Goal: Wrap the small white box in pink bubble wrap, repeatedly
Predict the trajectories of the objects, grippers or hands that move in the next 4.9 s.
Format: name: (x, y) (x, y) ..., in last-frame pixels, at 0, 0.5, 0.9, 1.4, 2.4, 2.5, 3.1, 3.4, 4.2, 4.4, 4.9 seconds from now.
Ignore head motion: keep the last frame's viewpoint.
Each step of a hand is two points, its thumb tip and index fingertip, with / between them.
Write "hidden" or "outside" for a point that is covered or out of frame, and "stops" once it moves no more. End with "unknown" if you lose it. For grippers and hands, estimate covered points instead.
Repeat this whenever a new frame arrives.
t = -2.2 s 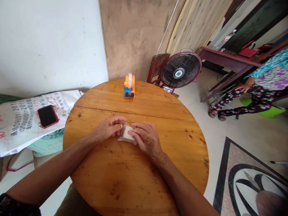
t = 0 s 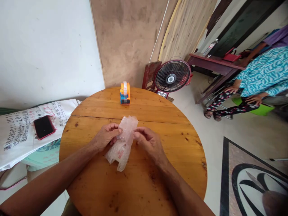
small white box with red logo: (120, 154) (123, 148) (122, 146) (126, 143) (126, 143) (126, 143) (126, 143) (126, 143) (148, 131) (164, 133) (166, 134)
pink bubble wrap sheet: (122, 143) (128, 137) (128, 135) (127, 131) (124, 142) (123, 148) (123, 148) (123, 148) (123, 149) (124, 148) (121, 145)
left hand: (124, 129)/(121, 131) (120, 126)/(117, 129) (123, 133)/(117, 123) (111, 124)/(110, 121) (105, 134)/(116, 143) (109, 143)/(114, 147) (114, 135)/(120, 128) (114, 139)/(122, 127) (123, 147)/(128, 136) (127, 152)/(128, 138) (124, 148)/(127, 141)
right hand: (135, 133)/(134, 133) (144, 123)/(143, 129) (144, 122)/(141, 127) (148, 122)/(148, 126) (143, 145)/(133, 155) (139, 167)/(137, 175) (139, 137)/(137, 126) (140, 135)/(139, 124) (149, 137)/(148, 129) (165, 136)/(164, 130) (123, 186)/(113, 182)

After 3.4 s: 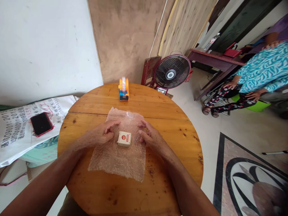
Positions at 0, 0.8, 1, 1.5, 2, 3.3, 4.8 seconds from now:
small white box with red logo: (124, 139) (147, 127) (163, 129) (164, 129) (164, 129) (164, 129) (129, 134)
pink bubble wrap sheet: (122, 145) (122, 144) (122, 144) (120, 141) (123, 143) (125, 139) (123, 138)
left hand: (113, 135)/(121, 124) (122, 143)/(126, 132) (126, 148)/(127, 135) (123, 144)/(126, 137) (124, 141)/(123, 134) (125, 150)/(124, 135) (120, 151)/(127, 122)
right hand: (139, 131)/(138, 120) (148, 133)/(147, 125) (163, 132)/(163, 126) (121, 180)/(112, 177) (133, 132)/(132, 122) (144, 126)/(142, 120) (134, 140)/(128, 127)

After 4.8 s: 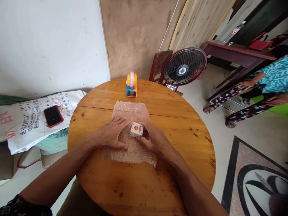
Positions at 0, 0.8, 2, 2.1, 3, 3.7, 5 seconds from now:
small white box with red logo: (136, 130) (133, 130) (134, 132) (134, 132) (134, 132) (134, 132) (131, 137)
pink bubble wrap sheet: (130, 134) (129, 135) (131, 134) (130, 134) (132, 121) (133, 126) (128, 124)
left hand: (126, 147)/(134, 119) (127, 135)/(135, 120) (124, 159)/(123, 153) (123, 168)/(122, 163) (128, 127)/(126, 127) (130, 132)/(128, 129) (121, 131)/(115, 131)
right hand: (141, 137)/(136, 123) (138, 136)/(134, 121) (142, 128)/(135, 118) (142, 128)/(136, 117) (137, 129)/(137, 124) (140, 130)/(139, 128) (133, 137)/(126, 131)

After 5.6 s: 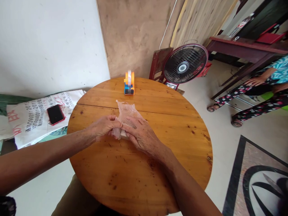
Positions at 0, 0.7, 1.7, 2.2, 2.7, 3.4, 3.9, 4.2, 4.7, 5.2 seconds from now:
pink bubble wrap sheet: (127, 120) (133, 119) (137, 124) (138, 126) (138, 125) (135, 124) (130, 120) (129, 120) (129, 119) (132, 122)
left hand: (124, 126)/(119, 125) (123, 131)/(126, 130) (125, 130)/(129, 131) (128, 131)/(135, 126) (128, 130)/(133, 127) (128, 130)/(132, 126) (127, 131)/(130, 128) (125, 129)/(129, 118) (130, 131)/(127, 131) (128, 132)/(127, 132)
right hand: (129, 133)/(119, 126) (128, 134)/(127, 129) (136, 115)/(130, 117) (136, 109)/(131, 107) (148, 113)/(144, 110) (139, 132)/(139, 123) (130, 126)/(134, 117) (135, 134)/(132, 120) (136, 130)/(132, 116) (135, 108)/(140, 105)

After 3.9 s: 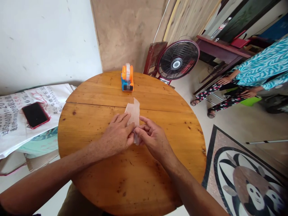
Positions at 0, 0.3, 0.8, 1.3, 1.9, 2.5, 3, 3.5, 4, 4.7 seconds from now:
left hand: (131, 132)/(133, 128) (129, 131)/(132, 118) (134, 132)/(132, 133) (132, 133)/(131, 134) (133, 132)/(132, 134) (133, 133)/(132, 134) (133, 133)/(132, 134) (132, 133)/(136, 125) (132, 133)/(132, 129) (131, 132)/(132, 126)
right hand: (136, 128)/(136, 117) (142, 136)/(137, 120) (142, 132)/(135, 116) (136, 107)/(140, 103) (132, 105)/(134, 100) (138, 102)/(137, 99) (132, 104)/(133, 105) (134, 107)/(136, 99) (133, 105)/(137, 105) (139, 108)/(143, 110)

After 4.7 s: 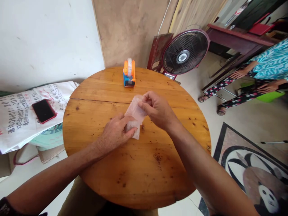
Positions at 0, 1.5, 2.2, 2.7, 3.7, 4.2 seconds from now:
small white box with red logo: (132, 128) (132, 130) (132, 133) (131, 134) (133, 124) (135, 124)
pink bubble wrap sheet: (135, 117) (133, 130) (132, 132) (130, 133) (133, 122) (135, 123)
left hand: (132, 127)/(133, 122) (130, 126)/(129, 123) (124, 130)/(127, 131) (124, 134)/(125, 133) (133, 124)/(129, 108) (134, 126)/(136, 115)
right hand: (139, 103)/(144, 105) (137, 135)/(136, 138) (136, 140)/(130, 143) (134, 140)/(130, 141) (137, 121)/(140, 103) (139, 120)/(138, 110)

